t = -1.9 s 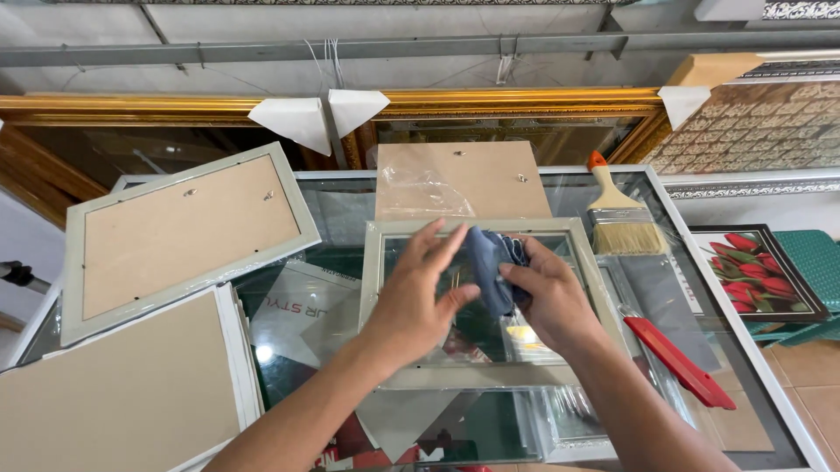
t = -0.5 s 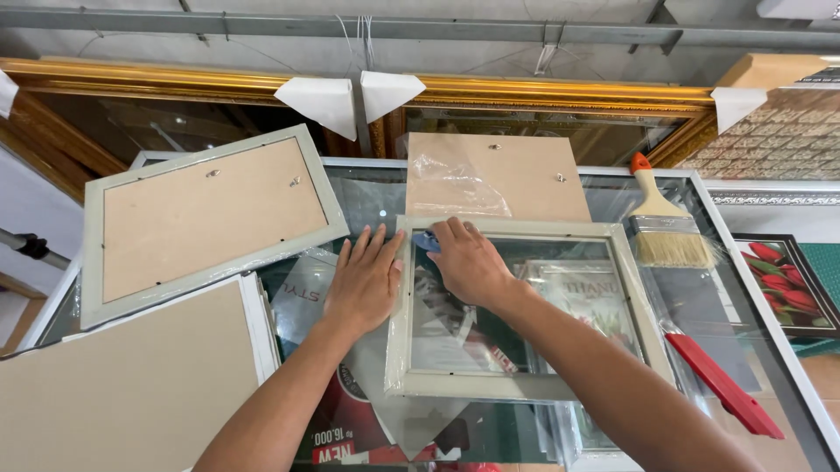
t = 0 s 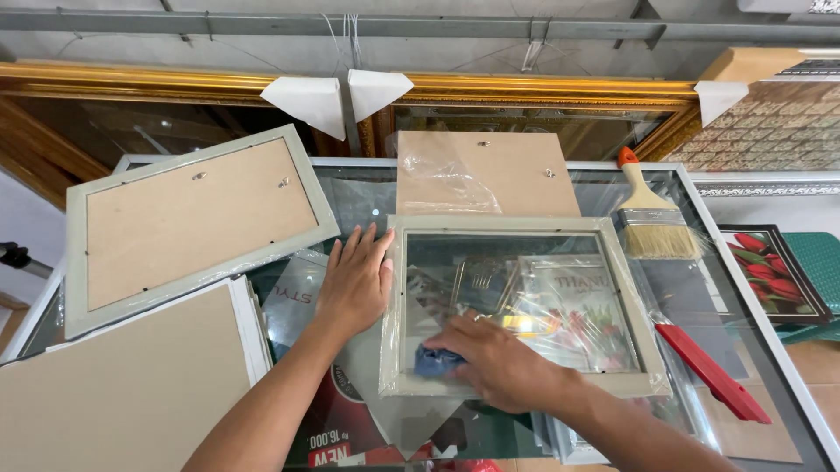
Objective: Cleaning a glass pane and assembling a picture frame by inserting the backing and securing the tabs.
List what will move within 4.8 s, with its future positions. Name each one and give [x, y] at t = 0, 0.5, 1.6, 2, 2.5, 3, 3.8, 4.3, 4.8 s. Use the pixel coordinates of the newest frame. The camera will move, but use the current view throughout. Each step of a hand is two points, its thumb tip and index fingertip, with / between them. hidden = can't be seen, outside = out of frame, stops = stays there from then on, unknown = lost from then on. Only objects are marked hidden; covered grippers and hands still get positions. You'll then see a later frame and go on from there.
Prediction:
blue cloth: [437, 359] [519, 253] [434, 263] [556, 251] [416, 241] [473, 329] [414, 232] hidden hidden
left hand: [386, 262]/[387, 228] [392, 265]/[391, 230] [393, 267]/[391, 231] [394, 267]/[391, 231] [395, 260]/[393, 223] [398, 255]/[389, 217] [414, 217]/[392, 213] [424, 242]/[412, 223] [568, 244]/[564, 233]
right hand: [454, 371]/[431, 337] [519, 266]/[539, 246] [443, 280]/[452, 262] [557, 264]/[573, 252] [427, 245]/[420, 227] [467, 330]/[453, 319] [595, 248]/[607, 233] [607, 251]/[613, 246] [607, 259]/[608, 252]

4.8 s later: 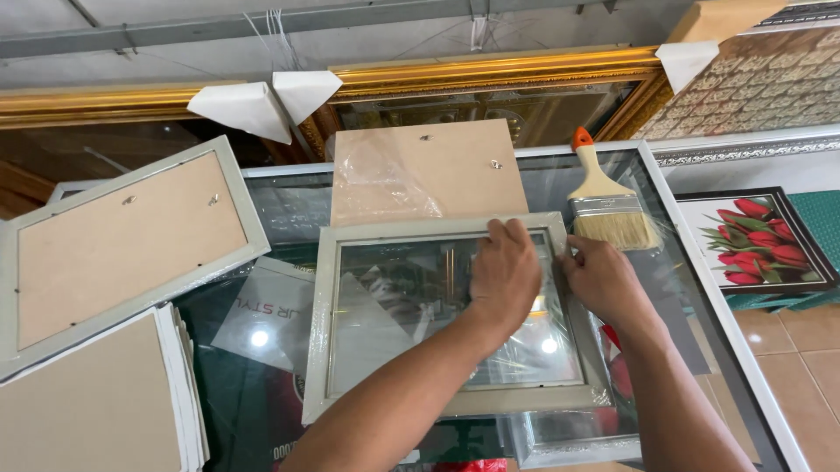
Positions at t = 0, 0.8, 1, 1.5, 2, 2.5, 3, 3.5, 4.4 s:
blue cloth: hidden [367, 285] [440, 264] [491, 251] [438, 302] [543, 273] [541, 277] [471, 258] [351, 279]
left hand: [516, 250]/[509, 239] [371, 299]/[354, 273] [437, 298]/[429, 267] [495, 263]/[484, 241] [429, 341]/[425, 307] [522, 275]/[528, 263] [516, 279]/[532, 271] [482, 257]/[466, 233] [318, 280]/[307, 264]
right hand: [562, 262]/[566, 254] [553, 269]/[570, 237] [554, 268]/[571, 236] [562, 265]/[570, 229] [560, 265]/[565, 227] [557, 263]/[564, 227] [558, 259]/[560, 227] [556, 257]/[558, 220] [386, 286]/[383, 258]

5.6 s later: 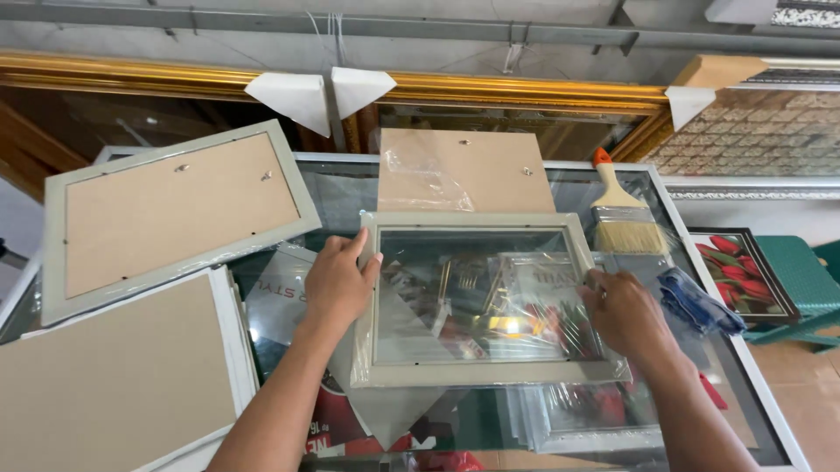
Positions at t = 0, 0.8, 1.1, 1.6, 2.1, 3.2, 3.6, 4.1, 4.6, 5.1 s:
paintbrush with orange-tipped handle: [619, 207] [619, 207] [619, 207] [613, 215] [602, 160] [598, 222] [432, 265] [658, 269] [610, 340] [501, 326]
left hand: [378, 256]/[365, 231] [25, 412]/outside [48, 395]/outside [397, 363]/[341, 309] [407, 373]/[343, 306] [406, 376]/[345, 307] [411, 368]/[347, 303] [407, 373]/[344, 309] stops
right hand: [586, 289]/[592, 274] [413, 224]/[409, 213] [574, 186]/[616, 170] [595, 195]/[614, 195] [598, 133]/[614, 124] [586, 212]/[596, 202] [420, 265]/[420, 251] [655, 271]/[661, 252] [613, 341]/[594, 321] [501, 329]/[486, 314]

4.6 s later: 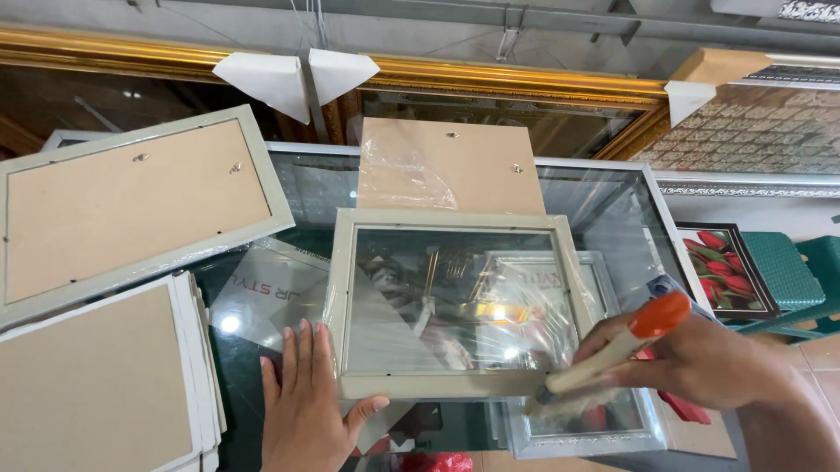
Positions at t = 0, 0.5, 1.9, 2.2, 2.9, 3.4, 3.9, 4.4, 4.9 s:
paintbrush with orange-tipped handle: [597, 363] [481, 350] [349, 308] [408, 302] [446, 255] [545, 229] [556, 257] [532, 341] [375, 240]
right hand: [600, 365]/[580, 342] [483, 355]/[467, 337] [338, 300]/[350, 307] [416, 290]/[413, 289] [445, 241]/[461, 241] [543, 209]/[544, 211] [568, 266]/[555, 240] [523, 325]/[497, 307] [390, 273]/[370, 251]

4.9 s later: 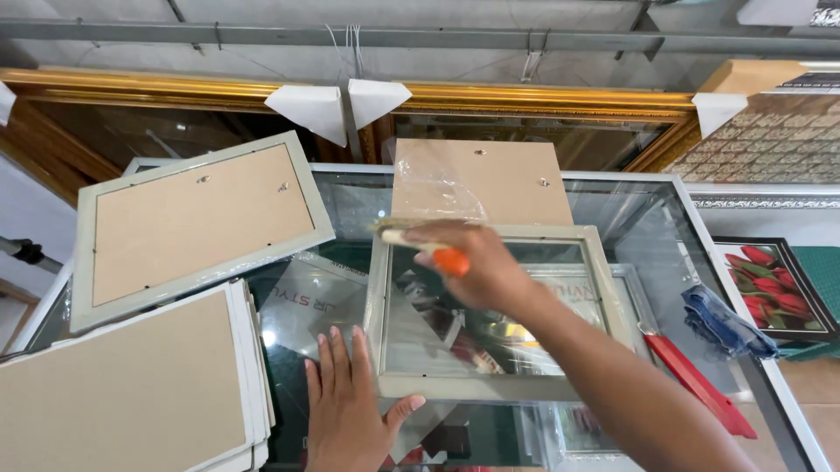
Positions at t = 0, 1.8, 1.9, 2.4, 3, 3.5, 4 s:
paintbrush with orange-tipped handle: [413, 244] [666, 231] stops
red tulip print with cardboard back: [118, 393] hidden [323, 333] [599, 357] [503, 311] [496, 303] [505, 317]
right hand: [426, 276]/[408, 256] [547, 304]/[551, 249] [534, 364]/[540, 264] [674, 338]/[695, 314] [585, 316]/[600, 276] [585, 310]/[591, 276] [586, 308]/[604, 268]

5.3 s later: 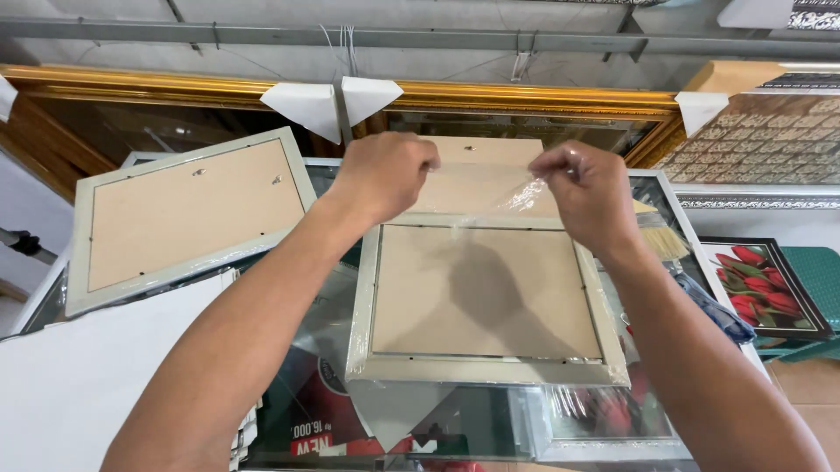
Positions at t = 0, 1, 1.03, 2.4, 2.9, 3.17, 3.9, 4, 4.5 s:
clear plastic film: [483, 194] [437, 237] [438, 253] [478, 296] stops
tan backing board with metal hangers: [476, 176] [476, 176] [476, 176] [476, 176] [476, 176] [476, 176] [478, 154] [483, 136] [515, 180]
left hand: [424, 177]/[438, 155] [445, 280]/[437, 272] [444, 302]/[434, 294] [418, 357]/[422, 338] [426, 396]/[429, 346] [426, 399]/[419, 355] [416, 157]/[417, 158] [419, 130]/[424, 130] [418, 274]/[435, 237]
right hand: [552, 175]/[537, 169] [461, 195]/[454, 161] [458, 195]/[444, 162] [575, 340]/[609, 293] [536, 397]/[528, 342] [541, 394]/[548, 359] [550, 195]/[556, 190] [541, 200]/[550, 175] [595, 234]/[551, 191]

